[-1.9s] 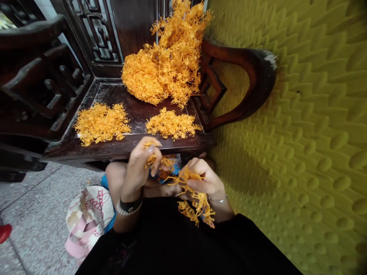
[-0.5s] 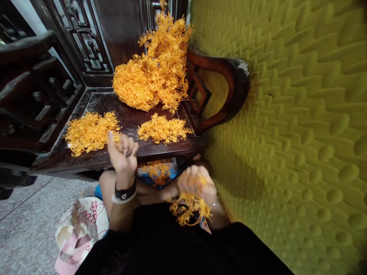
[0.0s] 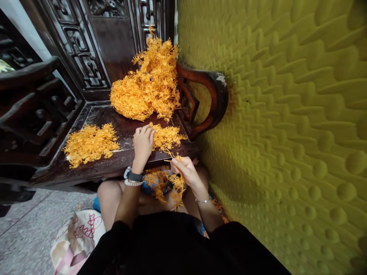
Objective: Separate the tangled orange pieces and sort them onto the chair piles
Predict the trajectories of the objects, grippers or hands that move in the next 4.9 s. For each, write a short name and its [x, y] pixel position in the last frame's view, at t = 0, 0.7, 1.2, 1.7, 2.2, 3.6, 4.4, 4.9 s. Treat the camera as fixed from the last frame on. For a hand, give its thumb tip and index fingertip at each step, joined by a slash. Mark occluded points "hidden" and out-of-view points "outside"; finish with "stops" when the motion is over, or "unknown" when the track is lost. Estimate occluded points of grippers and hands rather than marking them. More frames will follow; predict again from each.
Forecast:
tangled orange branching sprig: [177, 182] [170, 173] [171, 173] [171, 221] [186, 221] [131, 193] [150, 196] [148, 214]
left hand: [154, 132]/[156, 130] [154, 146]/[146, 134] [155, 167]/[145, 149] [174, 190]/[173, 195] [179, 194]/[179, 198] [112, 166]/[130, 183] [126, 190]/[131, 180] [138, 186]/[138, 184]
right hand: [173, 158]/[178, 172] [181, 149]/[173, 162] [176, 156]/[162, 153] [180, 176]/[163, 178] [176, 176]/[161, 174] [166, 124]/[166, 123] [142, 179]/[141, 178] [135, 194]/[142, 183]

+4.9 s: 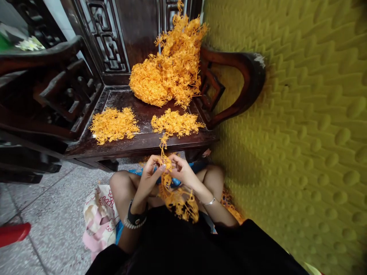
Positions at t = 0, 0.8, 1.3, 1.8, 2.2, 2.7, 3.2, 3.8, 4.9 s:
tangled orange branching sprig: [174, 189] [176, 195] [170, 184] [174, 184] [185, 202] [174, 187] [171, 175] [177, 169] [180, 150]
small orange tuft: hidden hidden hidden hidden [208, 143] [185, 117] hidden hidden hidden
left hand: [165, 165]/[163, 164] [176, 173]/[176, 173] [166, 170]/[168, 174] [171, 172]/[173, 179] [176, 187]/[178, 196] [160, 168]/[163, 175] [158, 158]/[160, 169] [177, 163]/[175, 166] [139, 161]/[142, 173]
right hand: [163, 171]/[167, 164] [187, 152]/[190, 165] [185, 156]/[177, 159] [185, 165]/[181, 175] [211, 142]/[207, 155] [187, 116]/[182, 114] [182, 126]/[180, 127] [177, 151]/[176, 159] [232, 139]/[224, 136]

